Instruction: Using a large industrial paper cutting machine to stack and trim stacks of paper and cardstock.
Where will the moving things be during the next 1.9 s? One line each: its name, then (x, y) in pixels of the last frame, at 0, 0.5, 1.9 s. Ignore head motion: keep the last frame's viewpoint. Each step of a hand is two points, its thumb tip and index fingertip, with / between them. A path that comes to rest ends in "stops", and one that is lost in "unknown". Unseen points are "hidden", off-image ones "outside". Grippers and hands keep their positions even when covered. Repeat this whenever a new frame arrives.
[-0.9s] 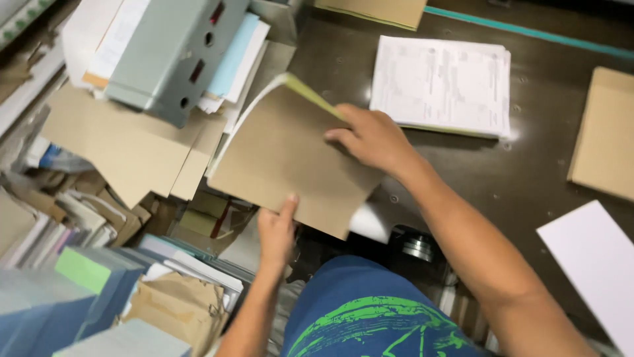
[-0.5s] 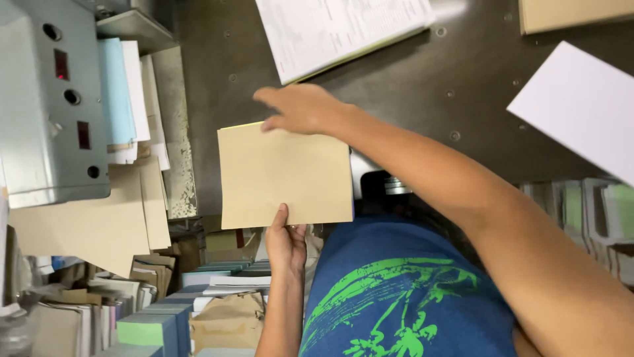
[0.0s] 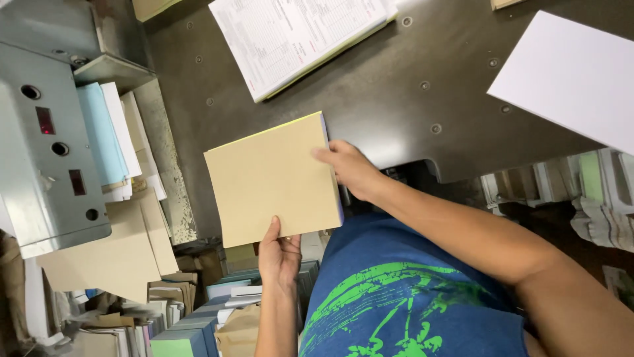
tan-backed paper stack with yellow edge: (274, 180) (287, 178) (266, 163)
left hand: (274, 218)/(277, 211) (230, 202)/(219, 194) (228, 211)/(218, 206)
right hand: (321, 144)/(311, 153) (326, 149)/(316, 125) (316, 125)/(318, 105)

